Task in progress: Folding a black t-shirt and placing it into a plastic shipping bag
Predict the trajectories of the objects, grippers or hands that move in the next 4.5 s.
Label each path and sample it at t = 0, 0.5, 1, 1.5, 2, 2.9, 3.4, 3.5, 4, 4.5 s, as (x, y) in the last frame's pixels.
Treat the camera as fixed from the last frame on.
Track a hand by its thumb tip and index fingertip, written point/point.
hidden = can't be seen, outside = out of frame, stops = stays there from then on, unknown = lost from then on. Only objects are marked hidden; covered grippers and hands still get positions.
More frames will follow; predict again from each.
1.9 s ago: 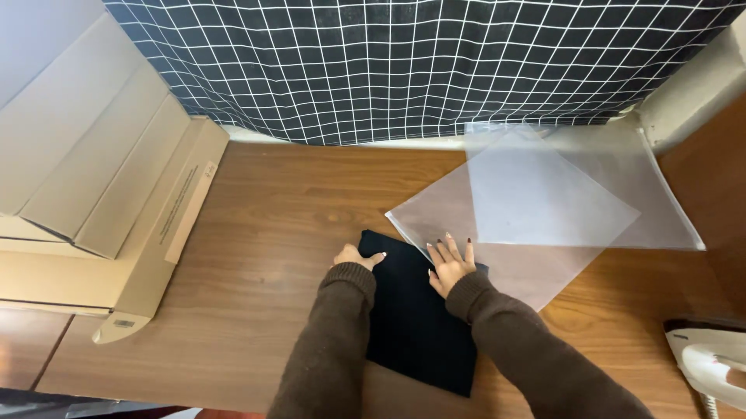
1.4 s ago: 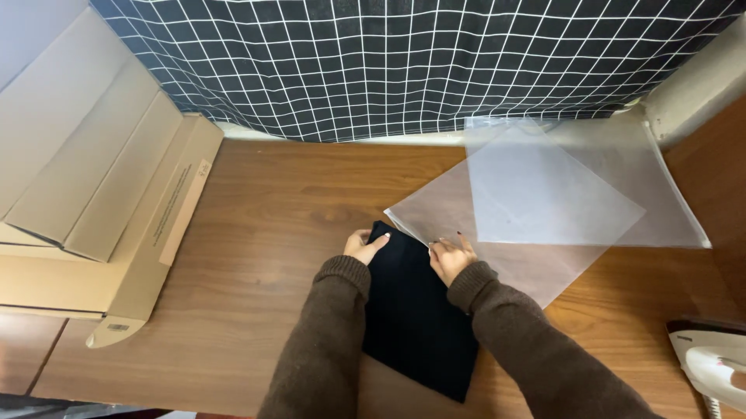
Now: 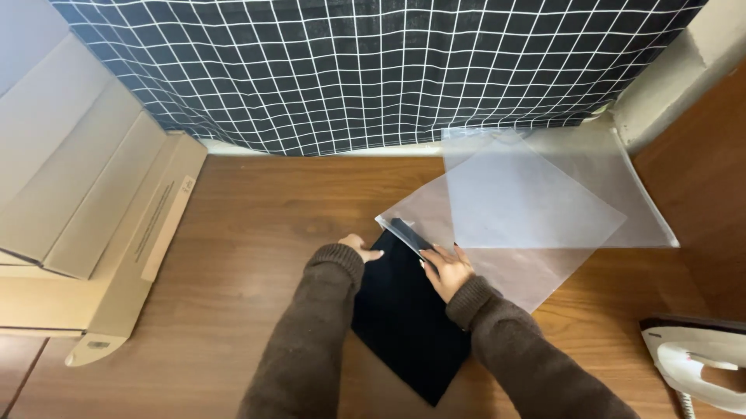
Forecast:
folded black t-shirt: (410, 311) (418, 308) (427, 301) (428, 300) (413, 300) (356, 319) (360, 311) (377, 301) (443, 261) (490, 240)
clear plastic zip bag: (501, 228) (500, 236) (500, 236) (500, 236) (502, 240) (480, 263) (459, 274) (458, 274) (464, 263) (472, 263)
left hand: (382, 254)/(362, 246) (361, 281)/(347, 259) (366, 264)/(360, 264) (354, 289)/(388, 296) (392, 288)/(387, 293) (327, 319)/(321, 314) (347, 314)/(332, 302) (363, 305)/(348, 294) (417, 282)/(412, 279) (464, 241)/(474, 249)
right hand: (425, 263)/(422, 253) (385, 324)/(384, 293) (370, 304)/(387, 270) (377, 283)/(393, 275) (359, 260)/(368, 246) (388, 300)/(379, 270) (369, 311)/(355, 283) (371, 312)/(356, 279) (388, 308)/(367, 283) (474, 259)/(485, 232)

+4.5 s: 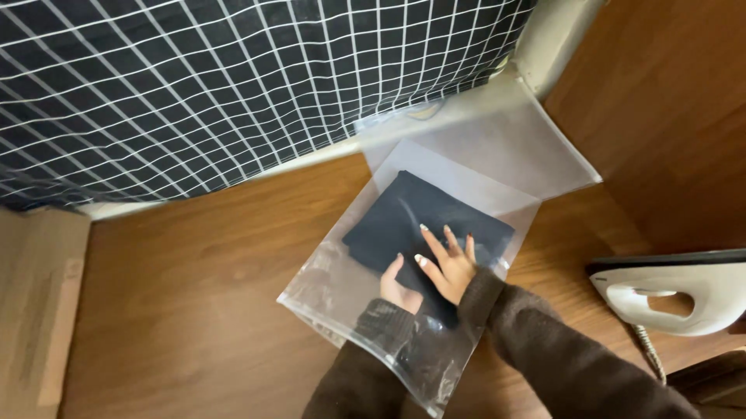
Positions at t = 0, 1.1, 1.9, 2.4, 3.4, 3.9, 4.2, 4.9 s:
folded black t-shirt: (429, 235) (452, 201) (453, 210) (453, 210) (454, 212) (458, 224) stops
clear plastic zip bag: (416, 268) (426, 259) (426, 262) (426, 268) (430, 266) (432, 277) (433, 275) (445, 265)
left hand: (403, 246)/(416, 251) (350, 277)/(390, 263) (337, 331)/(374, 321) (386, 363)/(399, 358) (473, 359)/(466, 371) (459, 353)/(454, 368) (433, 338)/(429, 353) (328, 306)/(327, 314)
right hand: (419, 260)/(422, 227) (485, 247)/(484, 228) (503, 335)/(511, 318) (455, 381)/(452, 388) (468, 344)/(465, 358) (476, 370)/(477, 384) (486, 374)/(489, 389) (535, 364)/(538, 372)

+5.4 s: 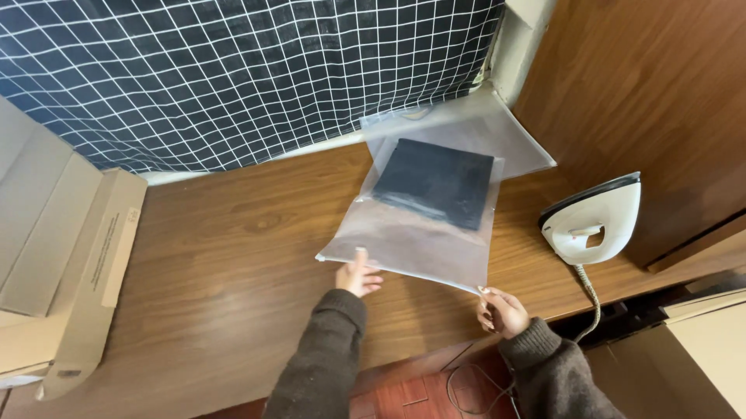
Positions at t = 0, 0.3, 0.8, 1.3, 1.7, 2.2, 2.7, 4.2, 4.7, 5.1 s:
folded black t-shirt: (435, 183) (435, 183) (420, 198) (400, 216) (399, 218) (400, 219) (395, 219) (327, 283) (339, 291) (355, 307)
clear plastic zip bag: (421, 214) (419, 217) (389, 224) (360, 240) (361, 240) (360, 244) (356, 242) (307, 260) (321, 265) (341, 277)
left hand: (364, 250)/(367, 263) (408, 272)/(404, 276) (325, 270)/(327, 271) (278, 284)/(277, 285) (394, 289)/(391, 293) (404, 282)/(411, 281) (394, 283)/(399, 281) (241, 300)/(242, 302) (257, 309)/(258, 311) (266, 314)/(268, 314)
right hand: (483, 291)/(479, 299) (476, 296)/(470, 310) (485, 281)/(483, 289) (487, 259)/(486, 262) (485, 266)/(486, 270) (513, 281)/(508, 286) (518, 277)/(515, 285) (404, 245)/(404, 241) (422, 268)/(422, 265) (433, 278)/(434, 281)

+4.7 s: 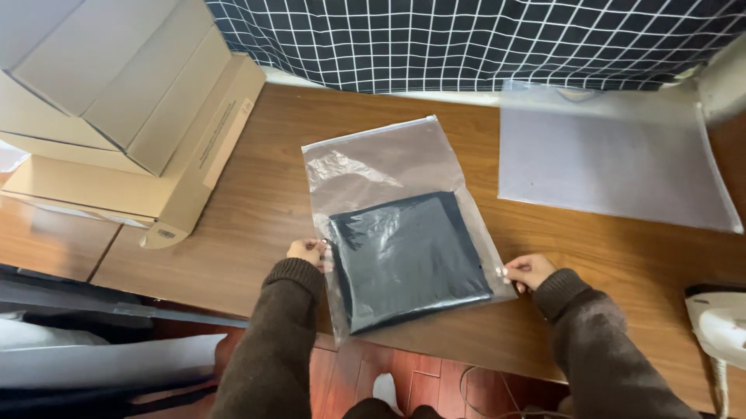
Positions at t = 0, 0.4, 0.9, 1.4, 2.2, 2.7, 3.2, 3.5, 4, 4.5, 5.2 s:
folded black t-shirt: (408, 260) (418, 282) (420, 287) (417, 282) (428, 255) (484, 305) (513, 321) (504, 296) (499, 294) (505, 290) (502, 285)
clear plastic zip bag: (400, 227) (414, 246) (417, 250) (416, 248) (436, 243) (498, 298) (523, 314) (512, 294) (504, 292) (511, 291) (506, 287)
left hand: (326, 244)/(325, 245) (332, 252)/(334, 252) (332, 232)/(332, 236) (327, 224)/(329, 224) (320, 198)/(322, 198) (356, 240)/(360, 240) (413, 237)/(412, 236) (426, 201)/(424, 202) (434, 204)/(429, 208) (431, 221)/(428, 231) (425, 247)/(425, 246)
right hand: (505, 273)/(504, 270) (514, 291)/(512, 293) (487, 218)/(489, 218) (494, 214)/(497, 212) (578, 215)/(581, 217) (709, 299)/(699, 303) (706, 307)/(698, 310) (645, 259)/(643, 264) (604, 250)/(602, 254) (612, 276)/(614, 276) (597, 304)/(596, 303)

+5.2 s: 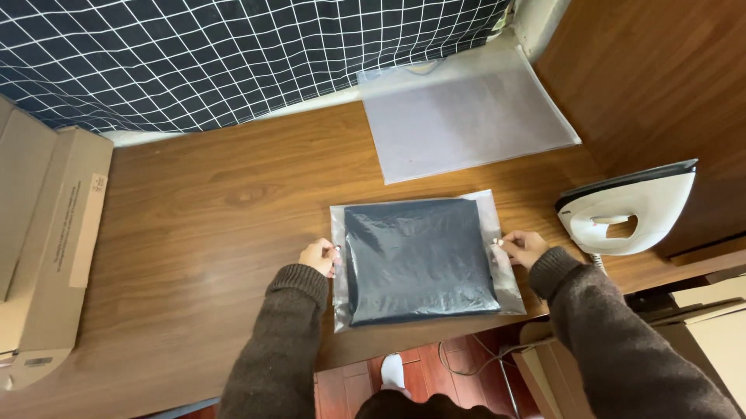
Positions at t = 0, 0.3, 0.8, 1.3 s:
right hand: (501, 243)/(500, 242) (499, 243)/(498, 245) (510, 240)/(515, 234) (500, 247)/(506, 243)

